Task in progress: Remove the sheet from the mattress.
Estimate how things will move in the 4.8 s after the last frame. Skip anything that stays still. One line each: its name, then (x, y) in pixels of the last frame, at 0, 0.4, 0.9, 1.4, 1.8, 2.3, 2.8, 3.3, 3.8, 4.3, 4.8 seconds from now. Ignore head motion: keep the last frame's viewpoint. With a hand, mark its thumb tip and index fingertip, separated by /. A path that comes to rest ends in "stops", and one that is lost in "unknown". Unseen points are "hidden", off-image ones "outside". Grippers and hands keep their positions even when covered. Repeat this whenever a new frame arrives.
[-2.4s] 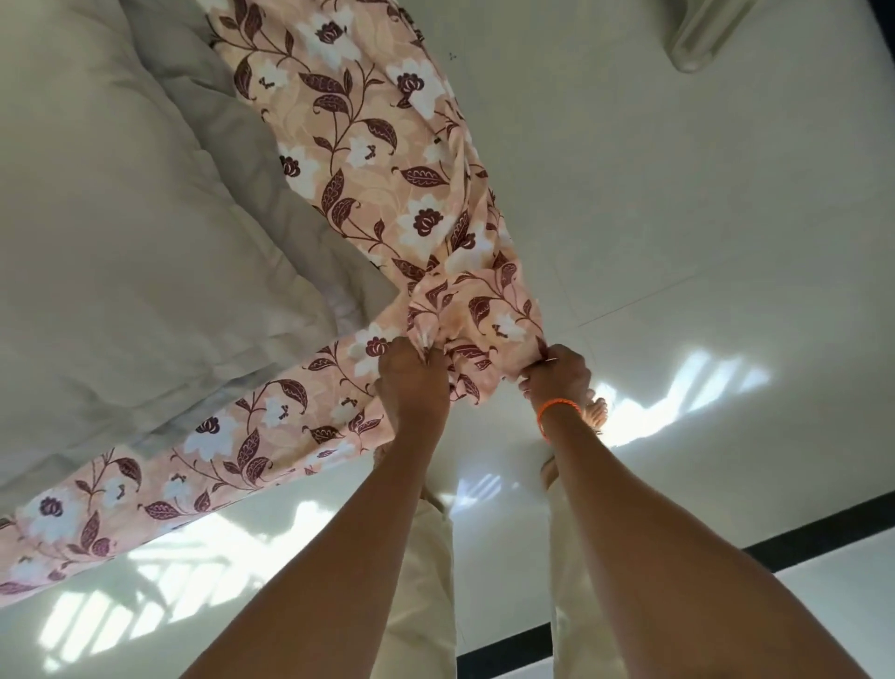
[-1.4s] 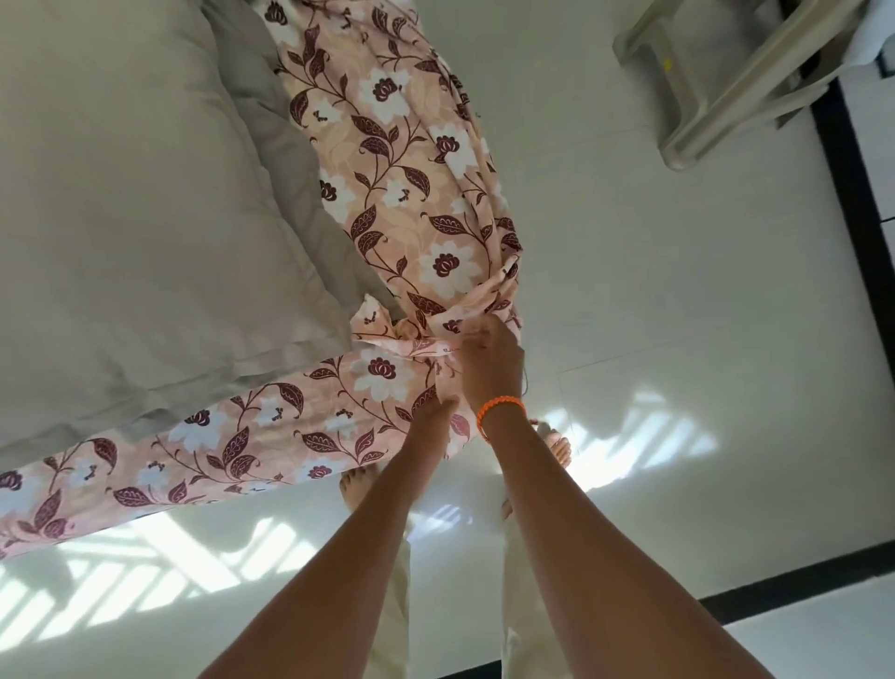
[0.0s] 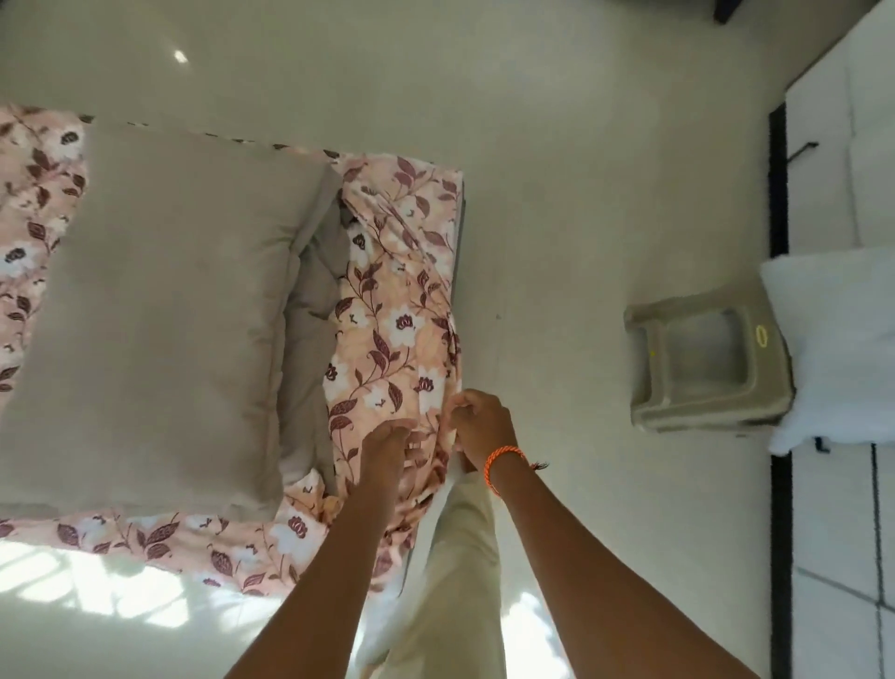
larger beige pillow: (154, 322) (154, 322) (154, 322) (154, 322) (154, 322) (154, 322) (154, 322) (170, 301) (146, 284) stops
left hand: (403, 434)/(417, 428) (409, 272)/(421, 268) (413, 76)/(417, 65) (324, 25)/(323, 21) outside (87, 13)/(74, 15) (165, 175)/(157, 177) (186, 263)/(273, 289) (148, 237)/(176, 259) outside outside
right hand: (458, 413)/(441, 409) (477, 226)/(460, 238) outside/(436, 9) outside outside outside (72, 133)/(80, 144) (100, 249)/(54, 292) (52, 249)/(26, 288) outside outside

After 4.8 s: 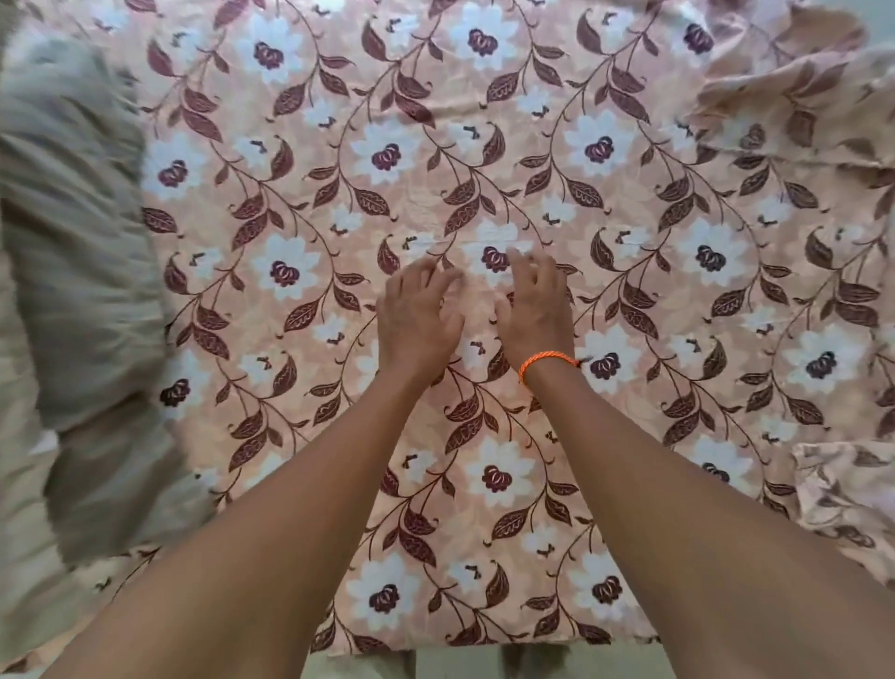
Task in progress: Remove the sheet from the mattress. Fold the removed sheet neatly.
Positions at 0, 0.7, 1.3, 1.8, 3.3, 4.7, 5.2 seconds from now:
pink floral bed sheet: (475, 315) (417, 263) (371, 335) (430, 318) (533, 505) (355, 571) (309, 533)
left hand: (459, 312)/(459, 277) (392, 278)/(392, 282) (319, 393)/(317, 394) (414, 222)/(398, 171) (623, 357)/(600, 301) (539, 605)/(553, 613) (434, 557)/(438, 582)
right hand: (505, 303)/(513, 256) (446, 275)/(439, 275) (368, 389)/(358, 393) (488, 195)/(539, 94) (679, 323)/(698, 298) (642, 572)/(613, 546) (691, 545)/(695, 520)

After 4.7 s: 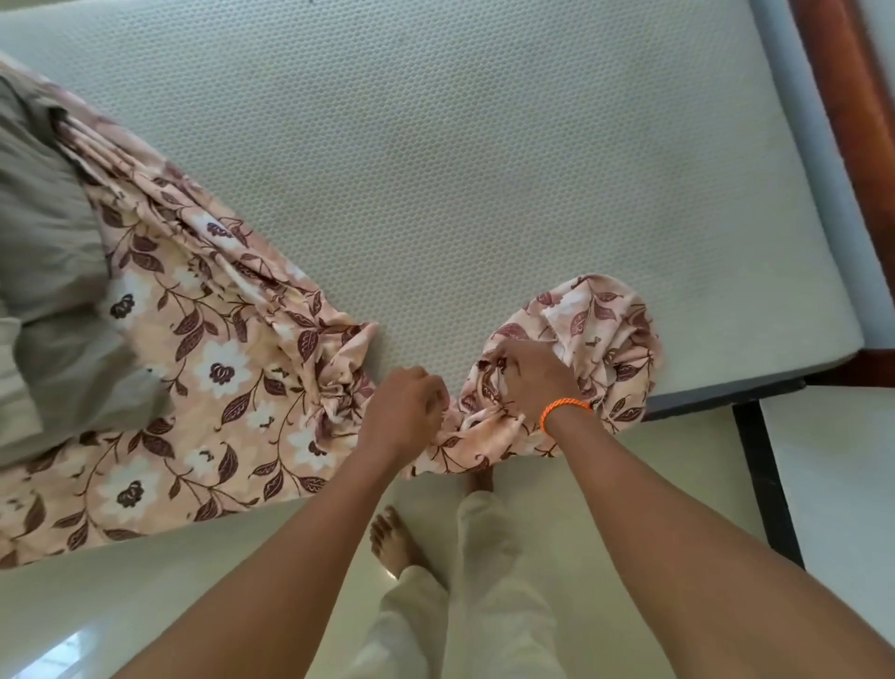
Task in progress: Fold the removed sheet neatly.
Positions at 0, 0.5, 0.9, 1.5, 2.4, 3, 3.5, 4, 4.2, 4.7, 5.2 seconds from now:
pink floral bed sheet: (280, 406) (242, 392) (285, 426) (238, 472) (150, 494) stops
larger beige pillow: (14, 385) (14, 385) (14, 385) (14, 385) (14, 385) outside outside (233, 203) stops
smaller wrinkled taupe pillow: (56, 280) (56, 280) (56, 280) (56, 280) (56, 280) (56, 280) (56, 280) (56, 280) (56, 280) outside outside
left hand: (432, 400)/(445, 406) (346, 386)/(348, 400) (290, 290)/(297, 291) (168, 392)/(170, 401) outside outside outside (116, 237)/(77, 211) (55, 241)/(25, 220) outside outside
right hand: (515, 365)/(492, 354) (563, 350)/(570, 338) (327, 331)/(326, 312) (194, 407)/(197, 417) outside outside (7, 120)/(14, 88) (300, 211)/(323, 166) (193, 210)/(191, 172) outside/(16, 269) outside

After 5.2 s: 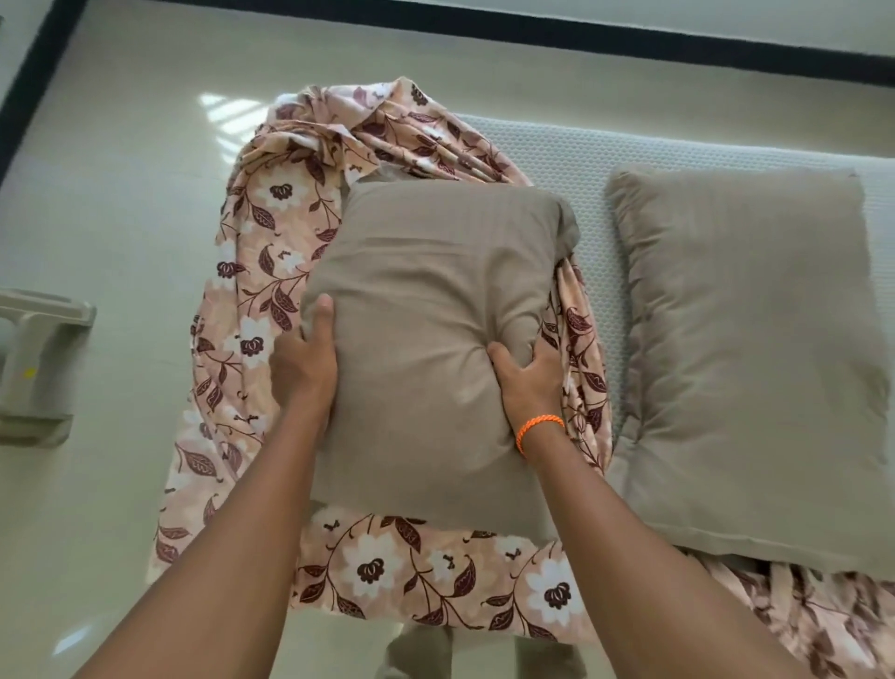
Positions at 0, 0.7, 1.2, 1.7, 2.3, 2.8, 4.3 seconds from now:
pink floral bed sheet: (252, 336) (252, 336) (252, 336) (373, 372) (335, 400) (359, 413) (447, 538)
smaller wrinkled taupe pillow: (434, 350) (677, 283) (759, 334) stops
left hand: (318, 295)/(327, 344) (660, 229)/(629, 273) (740, 340)/(700, 335) (528, 342)/(538, 346) (399, 331)/(352, 301) (357, 430)/(357, 439) (349, 450)/(352, 459)
right hand: (494, 341)/(511, 362) outside (875, 349)/outside (572, 321)/(600, 297) (496, 449)/(499, 446) (378, 310)/(389, 295) (402, 428)/(410, 446)

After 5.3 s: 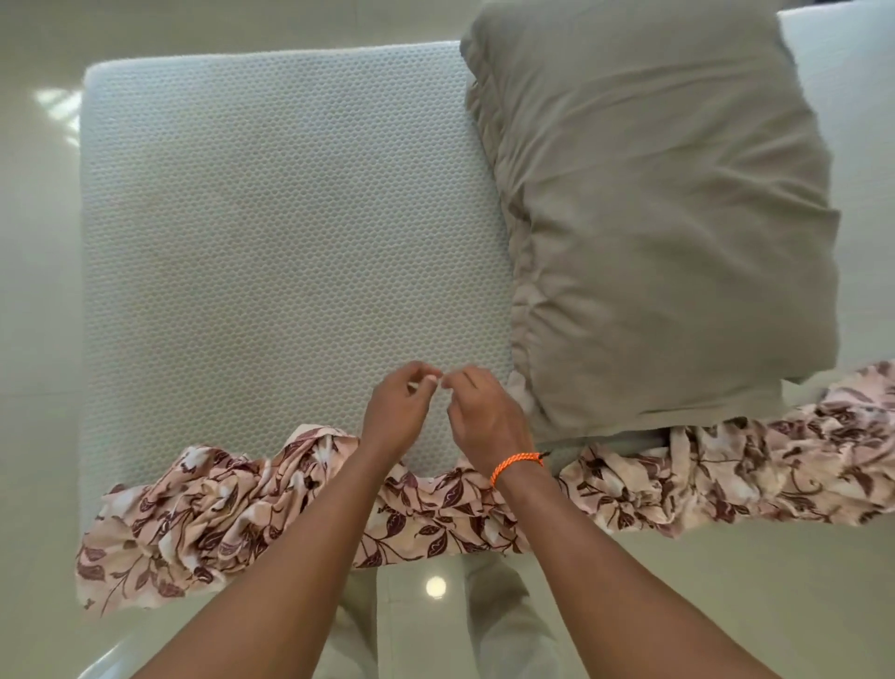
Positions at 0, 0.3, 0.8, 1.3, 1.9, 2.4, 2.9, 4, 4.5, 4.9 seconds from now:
larger beige pillow: (699, 409) (699, 409) (699, 409) (699, 409) (699, 409) (699, 409) (606, 247) (256, 228) (267, 250) (267, 250)
smaller wrinkled taupe pillow: (664, 217) (664, 217) (614, 232) (520, 223) (289, 260) (392, 382) stops
left hand: (433, 376)/(443, 377) (525, 262)/(524, 253) (601, 178)/(549, 191) (458, 166)/(427, 164) (154, 264)/(143, 256) (294, 266)/(273, 231) (579, 238)/(524, 253) (100, 211)/(53, 192) (170, 320)/(142, 286) (432, 499)/(448, 504)
right hand: (459, 400)/(446, 387) (600, 264)/(600, 236) (752, 172)/(850, 165) (610, 136)/(647, 143) (292, 226)/(334, 240) (393, 241)/(403, 225) (637, 239)/(717, 195) (262, 158)/(337, 139) (377, 307)/(391, 289) (527, 457)/(518, 451)

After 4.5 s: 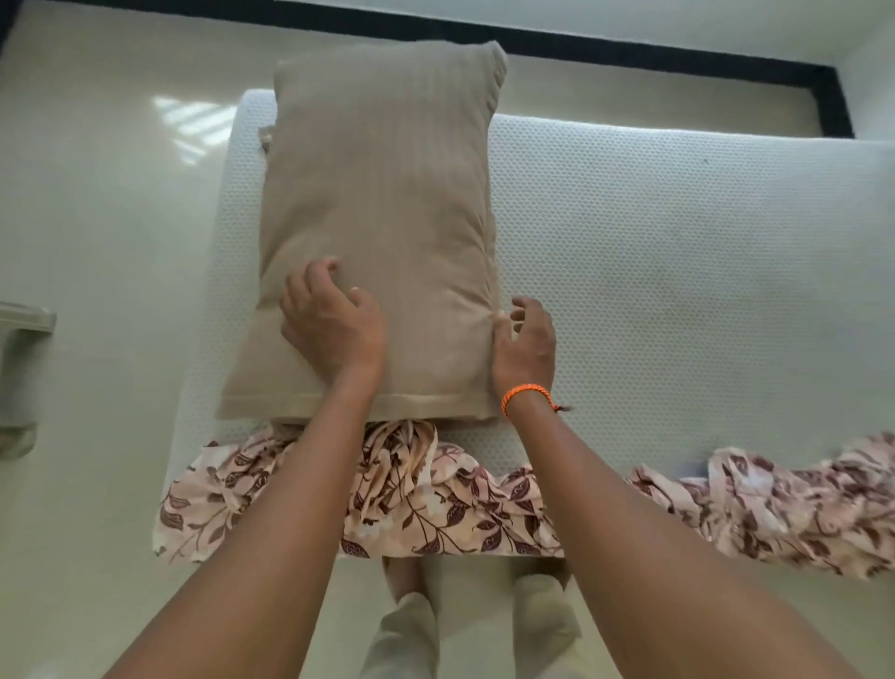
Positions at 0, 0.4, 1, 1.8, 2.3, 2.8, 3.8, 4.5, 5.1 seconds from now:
pink floral bed sheet: (496, 518) (496, 518) (746, 536) (809, 502) (868, 508) outside (836, 569) (514, 539) (442, 491)
left hand: (353, 293)/(336, 264) (522, 482)/(536, 487) (655, 507)/(672, 525) (766, 475)/(773, 475) (868, 535)/(883, 542) outside (651, 442)/(663, 460) (341, 546)/(348, 536) (372, 577)/(366, 555)
right hand: (502, 311)/(511, 300) (595, 462)/(588, 456) (771, 525)/(766, 532) (874, 542)/(876, 525) outside outside (664, 488)/(699, 475) (452, 498)/(457, 496) (379, 504)/(374, 494)

